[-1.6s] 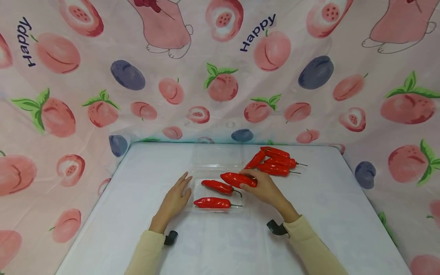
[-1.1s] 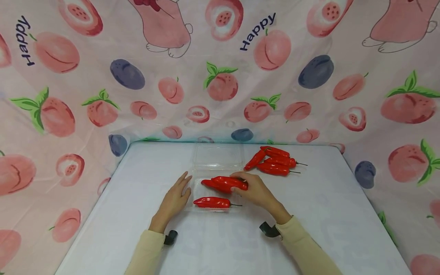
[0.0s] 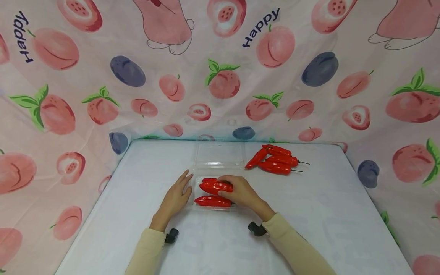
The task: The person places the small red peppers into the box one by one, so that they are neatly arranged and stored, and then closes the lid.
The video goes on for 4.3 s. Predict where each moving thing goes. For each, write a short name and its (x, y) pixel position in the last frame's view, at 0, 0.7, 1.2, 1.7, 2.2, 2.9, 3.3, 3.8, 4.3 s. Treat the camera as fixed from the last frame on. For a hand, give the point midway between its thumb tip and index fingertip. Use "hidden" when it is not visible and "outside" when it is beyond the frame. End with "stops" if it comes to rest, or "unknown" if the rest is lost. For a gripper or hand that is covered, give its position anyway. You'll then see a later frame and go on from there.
right hand: (220, 187) (217, 188) (218, 188) (221, 187) (223, 185) (233, 178) (241, 174) (251, 172) (261, 172)

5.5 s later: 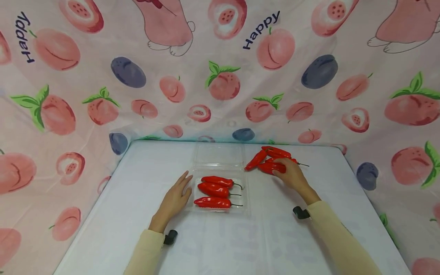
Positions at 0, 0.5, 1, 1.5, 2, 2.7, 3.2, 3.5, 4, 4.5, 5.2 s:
small red pepper: (272, 167) (272, 169) (272, 172) (271, 172) (267, 174) (259, 176) (250, 178) (243, 178) (229, 177) (220, 173) (216, 175)
right hand: (275, 167) (276, 168) (274, 171) (273, 171) (269, 172) (261, 176) (252, 178) (245, 178) (233, 177) (224, 174) (219, 174)

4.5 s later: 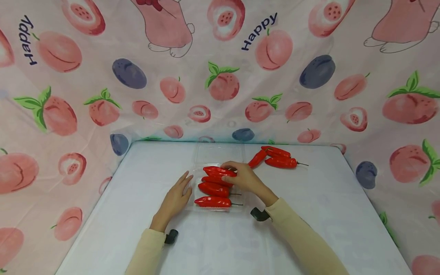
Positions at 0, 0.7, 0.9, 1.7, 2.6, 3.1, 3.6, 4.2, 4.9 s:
right hand: (224, 173) (219, 173) (217, 174) (220, 173) (228, 169) (238, 167) (245, 168) (258, 166) (275, 162)

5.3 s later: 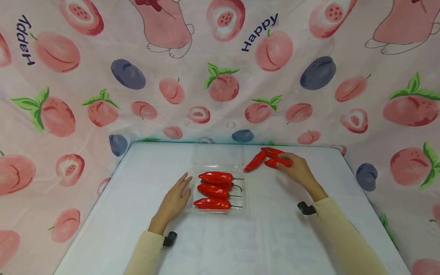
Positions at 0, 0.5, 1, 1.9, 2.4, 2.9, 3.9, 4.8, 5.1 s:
small red pepper: (279, 163) (279, 163) (279, 163) (279, 165) (279, 167) (279, 170) (271, 170) (256, 174) (253, 176)
right hand: (280, 160) (284, 157) (285, 159) (285, 165) (284, 167) (283, 169) (274, 169) (262, 174) (258, 176)

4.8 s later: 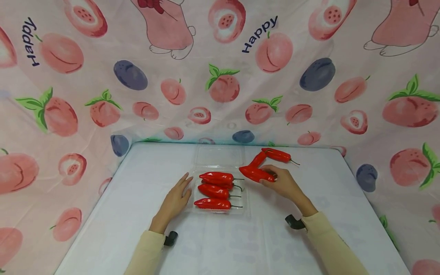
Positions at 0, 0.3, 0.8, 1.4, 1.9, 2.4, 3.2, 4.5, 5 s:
small red pepper: (256, 174) (253, 176) (246, 179) (234, 183) (224, 187) (216, 190) stops
right hand: (262, 175) (258, 176) (249, 179) (237, 183) (227, 187) (221, 190) (220, 192) (231, 182) (242, 176)

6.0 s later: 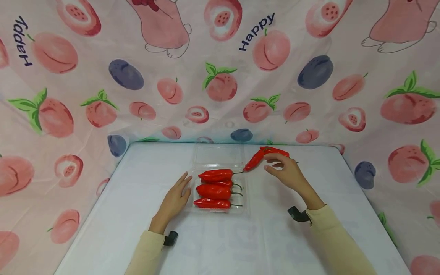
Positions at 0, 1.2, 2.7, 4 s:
right hand: (266, 162) (280, 151) (277, 150) (288, 151)

